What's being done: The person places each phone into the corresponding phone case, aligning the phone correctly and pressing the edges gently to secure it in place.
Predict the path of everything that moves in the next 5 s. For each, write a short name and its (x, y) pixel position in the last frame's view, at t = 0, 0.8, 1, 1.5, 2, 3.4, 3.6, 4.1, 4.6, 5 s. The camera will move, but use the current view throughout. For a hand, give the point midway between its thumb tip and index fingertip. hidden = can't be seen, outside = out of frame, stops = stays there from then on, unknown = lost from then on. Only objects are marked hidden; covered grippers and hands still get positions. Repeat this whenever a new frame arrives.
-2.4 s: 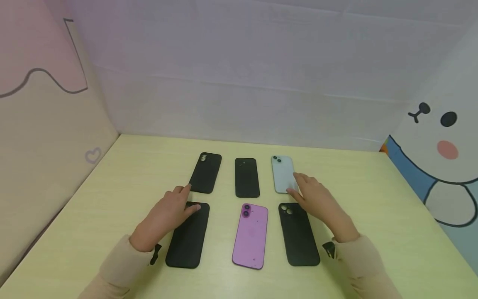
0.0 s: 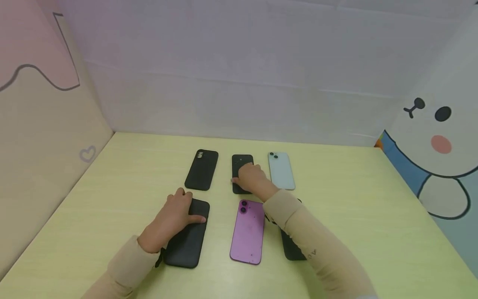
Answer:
black phone case: (187, 233) (187, 229) (187, 229) (187, 227) (189, 226) (194, 212) (196, 208) (199, 198) (203, 190) (209, 186)
left hand: (197, 212) (194, 208) (193, 210) (192, 204) (193, 199) (190, 184) (190, 182) (189, 174) (191, 168) (196, 165)
right hand: (238, 178) (239, 169) (242, 170) (242, 173) (255, 170) (260, 166) (260, 166) (261, 167) (260, 169) (257, 172)

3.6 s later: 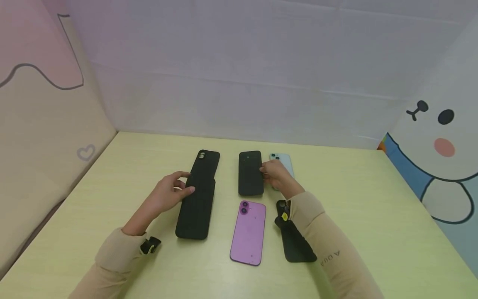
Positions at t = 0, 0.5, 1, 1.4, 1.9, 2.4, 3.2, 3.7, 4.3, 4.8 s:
black phone case: (196, 208) (199, 198) (203, 190) (209, 186) (213, 184) (217, 183) (221, 185) (225, 186) stops
black smartphone: (251, 174) (252, 174) (249, 175) (246, 179) (241, 181) (243, 183) stops
left hand: (191, 181) (190, 174) (192, 168) (197, 165) (201, 163) (206, 164) (210, 165) (214, 166) stops
right hand: (261, 167) (261, 168) (260, 169) (257, 173) (252, 175) (249, 175) (247, 175) (246, 176) (242, 176) (241, 176)

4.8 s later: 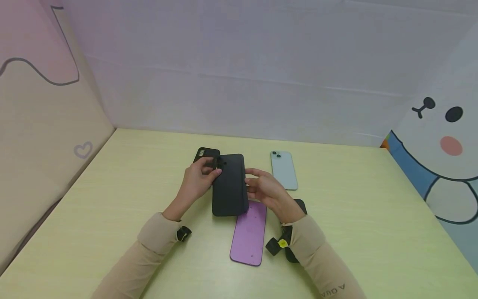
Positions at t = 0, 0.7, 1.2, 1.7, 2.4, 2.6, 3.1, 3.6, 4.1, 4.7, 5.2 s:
black phone case: (228, 185) (228, 186) (227, 185) (228, 184) (232, 181) (233, 179) (232, 179) (231, 178) (227, 173) (227, 171) (225, 170)
left hand: (216, 165) (218, 165) (217, 169) (217, 169) (222, 171) (225, 178) (225, 180) (224, 179) (219, 173) stops
right hand: (242, 175) (241, 175) (239, 176) (237, 174) (242, 174) (243, 173) (242, 173) (238, 178) (234, 184) (235, 182) (231, 189)

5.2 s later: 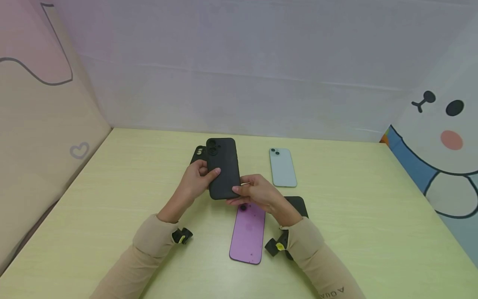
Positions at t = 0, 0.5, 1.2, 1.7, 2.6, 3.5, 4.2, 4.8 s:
black phone case: (223, 169) (224, 168) (226, 170) (231, 173) (239, 164) (238, 170) (241, 168) (240, 161)
left hand: (215, 169) (216, 168) (217, 168) (222, 168) (220, 173) (217, 171) (219, 169) (222, 175)
right hand: (229, 188) (230, 187) (230, 185) (237, 179) (244, 167) (259, 158) (263, 156) (264, 154)

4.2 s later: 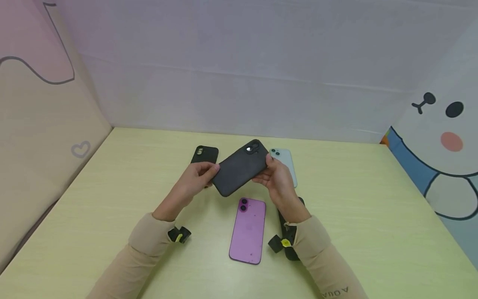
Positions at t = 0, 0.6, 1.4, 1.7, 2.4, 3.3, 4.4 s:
left hand: (218, 168) (222, 175) (217, 177) (217, 179) (215, 183) (216, 178) (209, 165)

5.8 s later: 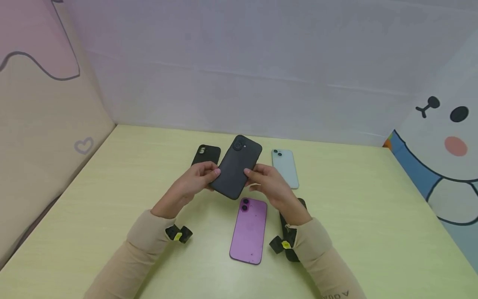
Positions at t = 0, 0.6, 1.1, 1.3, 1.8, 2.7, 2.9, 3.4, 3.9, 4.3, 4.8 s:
black phone case: (236, 167) (232, 180) (226, 184) (225, 181) (223, 174) (222, 175) (221, 177) (216, 176) (214, 178) (210, 180) (195, 187)
left hand: (221, 174) (221, 172) (213, 163) (210, 159) (205, 155) (216, 165) (217, 164) (213, 161) (212, 163) (208, 163) (195, 170)
right hand: (244, 172) (245, 180) (235, 184) (234, 186) (236, 191) (234, 194) (230, 194) (223, 196) (220, 198) (220, 202) (233, 201)

